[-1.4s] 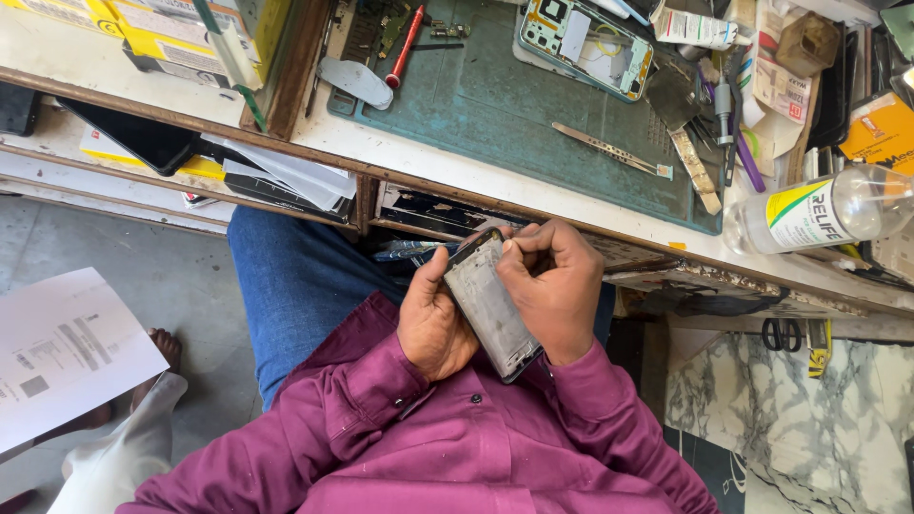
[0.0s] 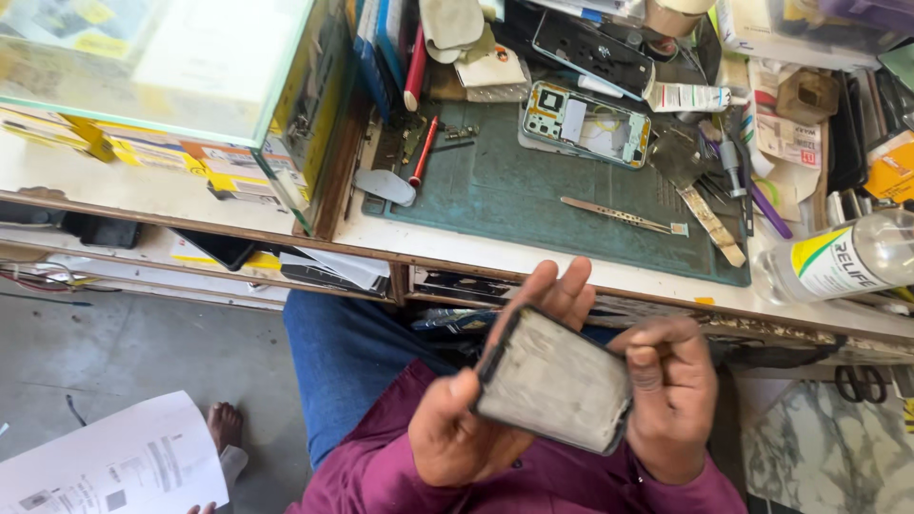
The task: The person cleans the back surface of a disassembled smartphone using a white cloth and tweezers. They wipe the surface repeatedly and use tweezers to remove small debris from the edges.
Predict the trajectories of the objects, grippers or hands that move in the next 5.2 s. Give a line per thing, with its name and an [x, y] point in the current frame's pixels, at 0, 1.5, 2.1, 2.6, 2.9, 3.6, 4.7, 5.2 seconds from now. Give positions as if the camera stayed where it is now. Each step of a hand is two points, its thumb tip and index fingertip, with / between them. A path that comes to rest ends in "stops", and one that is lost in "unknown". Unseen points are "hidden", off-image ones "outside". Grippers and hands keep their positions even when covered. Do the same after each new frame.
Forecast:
black-edged smartphone frame with grey metal plate: [554, 381] [512, 331] [519, 330] [515, 328] [517, 326] [515, 332] [516, 326] [513, 318]
left hand: [455, 355]/[548, 267] [412, 309]/[519, 303] [456, 312]/[517, 320] [460, 317]/[521, 320] [462, 318]/[523, 322] [470, 336]/[519, 298] [473, 332]/[517, 308] [469, 319]/[520, 313]
right hand: [631, 348]/[634, 340] [497, 350]/[501, 339] [458, 361]/[461, 349] [462, 353]/[473, 345] [460, 355]/[468, 347] [521, 296]/[532, 297] [489, 336]/[499, 332] [462, 373]/[470, 367]

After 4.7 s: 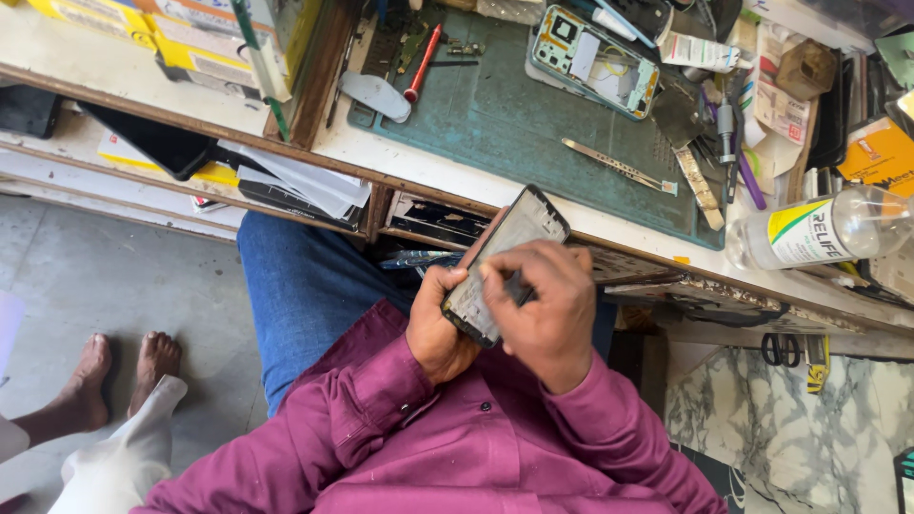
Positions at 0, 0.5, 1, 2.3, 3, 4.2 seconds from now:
black-edged smartphone frame with grey metal plate: [504, 266] [502, 257] [511, 273] [500, 270] [507, 284] [514, 264]
metal tweezers: [618, 167] [618, 167] [618, 167] [618, 167] [631, 140] [657, 146]
left hand: [458, 268]/[506, 247] [455, 254]/[509, 253] [481, 263]/[523, 216] [418, 199]/[525, 216] [430, 212]/[535, 230] [438, 168]/[545, 215]
right hand: [485, 271]/[497, 267] [453, 307]/[463, 301] [553, 207]/[562, 209] [639, 154]/[643, 139] [616, 157]/[615, 138] [584, 259]/[598, 157]

